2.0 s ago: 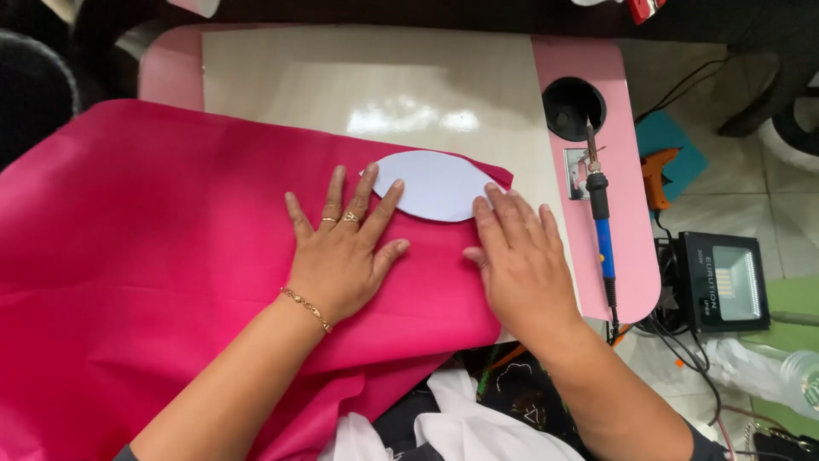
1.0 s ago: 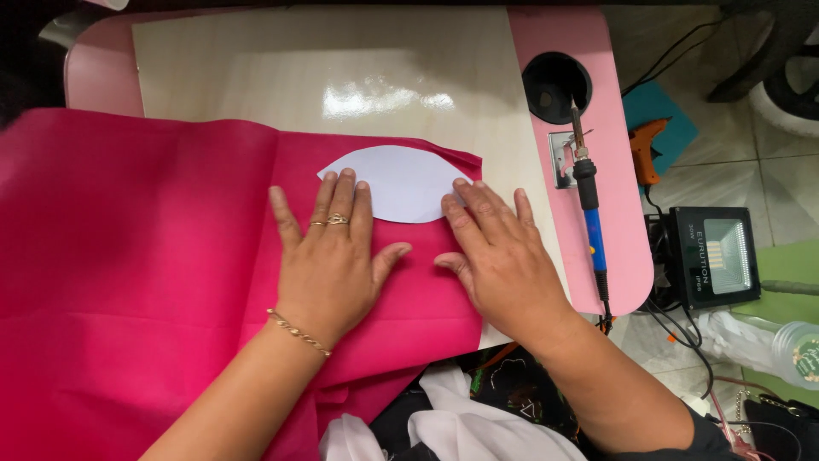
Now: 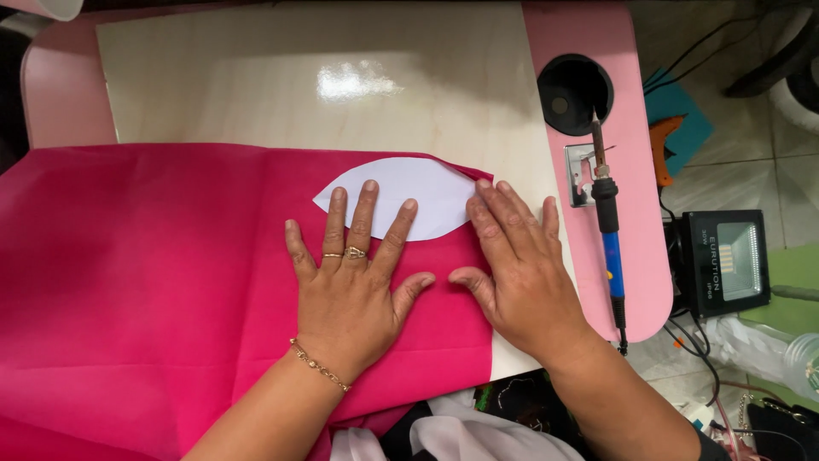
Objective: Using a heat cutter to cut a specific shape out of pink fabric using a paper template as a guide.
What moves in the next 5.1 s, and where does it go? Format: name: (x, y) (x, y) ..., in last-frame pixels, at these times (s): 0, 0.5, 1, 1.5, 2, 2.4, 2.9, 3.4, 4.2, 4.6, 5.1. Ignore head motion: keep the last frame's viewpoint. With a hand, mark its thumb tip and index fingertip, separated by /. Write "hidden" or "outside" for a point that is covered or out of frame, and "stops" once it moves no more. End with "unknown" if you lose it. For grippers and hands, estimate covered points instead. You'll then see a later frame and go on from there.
blue and black soldering iron heat cutter: (608, 224) (608, 224) (608, 224) (608, 224) (608, 224) (608, 224) (608, 224) (608, 224) (607, 232) (649, 224) outside
left hand: (435, 276)/(412, 204) (439, 279)/(412, 204) (435, 275)/(412, 203) (437, 275)/(411, 202) (438, 279)/(411, 205) (443, 283)/(411, 204) (447, 272)/(432, 206) (448, 275)/(436, 208) (453, 278)/(437, 208) (454, 278)/(437, 208) (453, 280)/(431, 212)
right hand: (449, 275)/(468, 201) (430, 297)/(441, 214) (428, 292)/(442, 213) (428, 289)/(443, 216) (430, 273)/(450, 189) (430, 267)/(447, 192) (434, 260)/(449, 194) (666, 186)/(650, 163) (613, 203)/(589, 209) (667, 200)/(640, 195) outside

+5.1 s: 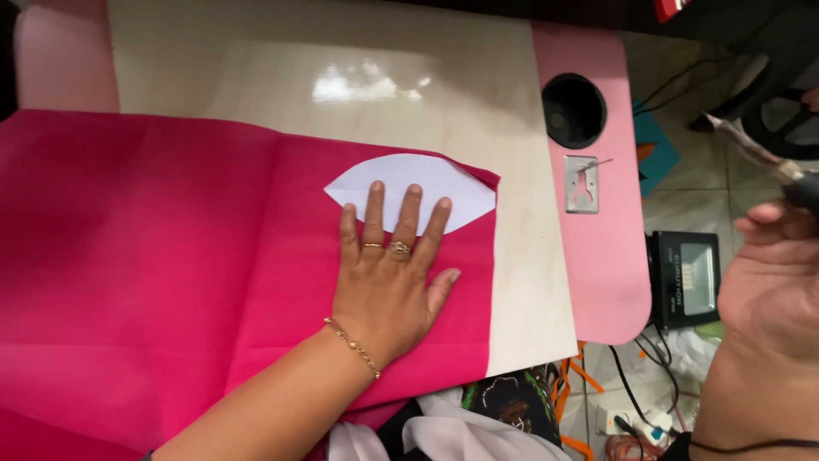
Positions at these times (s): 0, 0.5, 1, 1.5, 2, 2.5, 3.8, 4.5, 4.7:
blue and black soldering iron heat cutter: (804, 190) (644, 167) (532, 111) (502, 106) (460, 108) (419, 129) (403, 131) stops
right hand: outside/(803, 191) (573, 160)/(588, 140) (464, 99)/(474, 117) (433, 98)/(448, 118) (383, 108)/(398, 123) (343, 131)/(357, 141) (328, 141)/(342, 149) stops

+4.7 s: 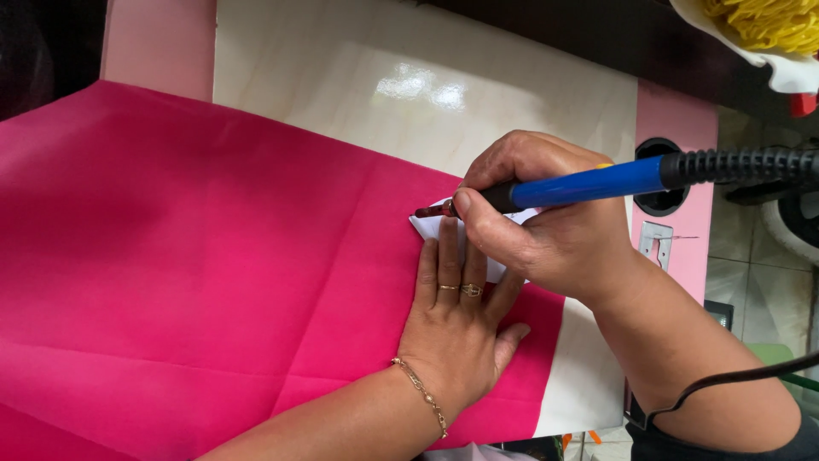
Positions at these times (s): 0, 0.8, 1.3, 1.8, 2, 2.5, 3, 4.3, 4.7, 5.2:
blue and black soldering iron heat cutter: (543, 192) (542, 184) (535, 187) (540, 181) (531, 185) (523, 184) (543, 177) (514, 179) (524, 173) (539, 158)
left hand: (524, 332)/(524, 251) (527, 331)/(526, 249) (525, 331)/(521, 250) (527, 330)/(527, 247) (526, 332)/(522, 250) (525, 332)/(523, 251) (527, 333)/(529, 246) (540, 351)/(525, 253) stops
right hand: (459, 192)/(474, 202) (464, 186)/(475, 196) (456, 189)/(471, 199) (464, 185)/(477, 194) (453, 187)/(468, 198) (449, 190)/(460, 200) (467, 182)/(479, 192) (440, 192)/(450, 196) (448, 184)/(462, 192) (464, 173)/(474, 183)

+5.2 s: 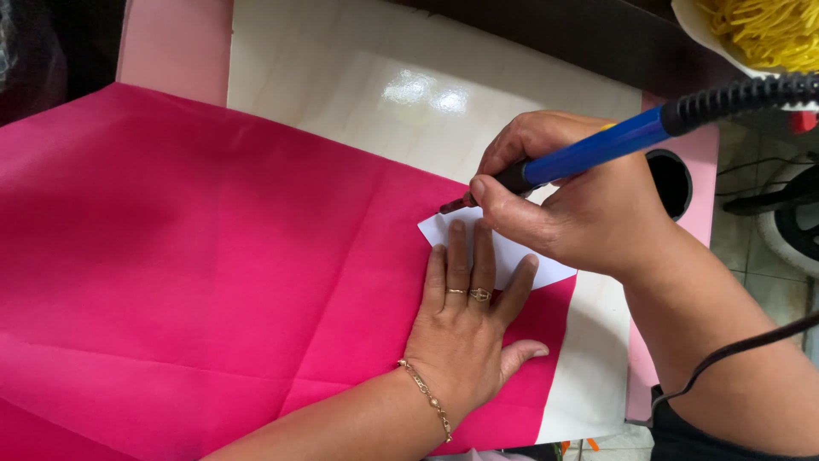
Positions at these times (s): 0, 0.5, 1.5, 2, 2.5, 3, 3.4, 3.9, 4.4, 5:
blue and black soldering iron heat cutter: (550, 166) (547, 159) (553, 148) (540, 151) (533, 153) (527, 154) (510, 159) (522, 153) (588, 160) (677, 396)
left hand: (546, 354)/(535, 254) (551, 342)/(494, 232) (546, 339)/(495, 231) (545, 337)/(495, 231) (545, 339)/(493, 233) (545, 339)/(494, 232) (545, 340)/(493, 234) (547, 339)/(494, 232) (545, 341)/(496, 232) (539, 335)/(502, 232)
right hand: (476, 179)/(486, 189) (480, 177)/(487, 184) (485, 169)/(493, 178) (473, 174)/(484, 181) (466, 176)/(477, 183) (459, 179)/(467, 185) (448, 187)/(456, 190) (455, 180)/(463, 187) (498, 169)/(515, 176) (631, 345)/(655, 342)

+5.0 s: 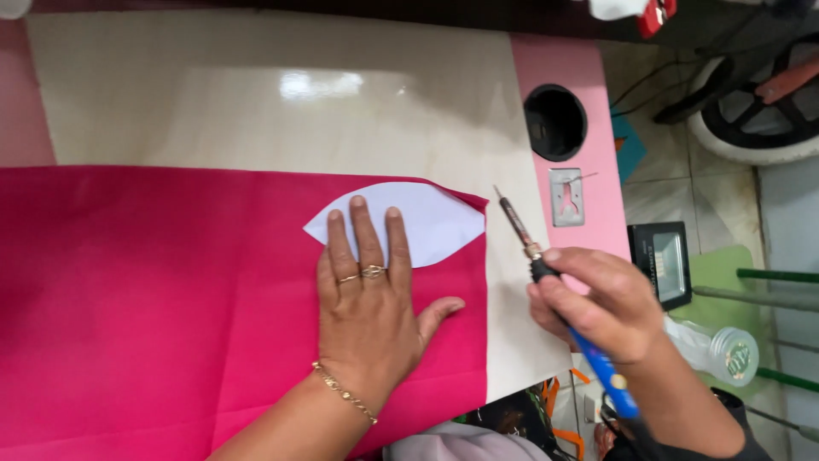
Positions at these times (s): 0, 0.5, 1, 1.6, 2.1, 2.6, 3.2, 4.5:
blue and black soldering iron heat cutter: (576, 327) (544, 327) (541, 327) (542, 326) (550, 327) (544, 327) (556, 335) (557, 306)
right hand: (533, 288)/(546, 281) (505, 289)/(518, 285) (504, 288)/(517, 287) (505, 282)/(517, 277) (513, 279)/(524, 278) (506, 282)/(518, 278) (523, 299)/(535, 295) (510, 263)/(527, 254)

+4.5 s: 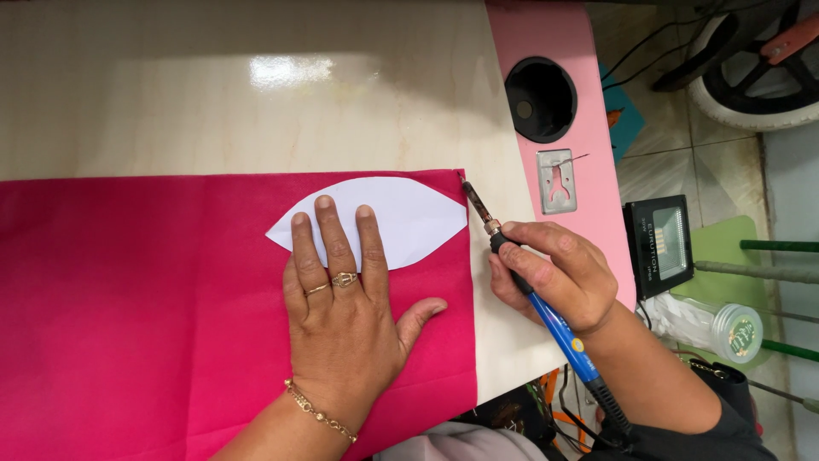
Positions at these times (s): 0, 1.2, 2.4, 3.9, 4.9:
blue and black soldering iron heat cutter: (540, 305) (581, 309) (600, 155) (614, 138) (450, 89)
right hand: (490, 258)/(506, 249) (523, 269)/(539, 257) (515, 152)/(526, 162) (524, 130)/(536, 146) (339, 117)/(356, 125)

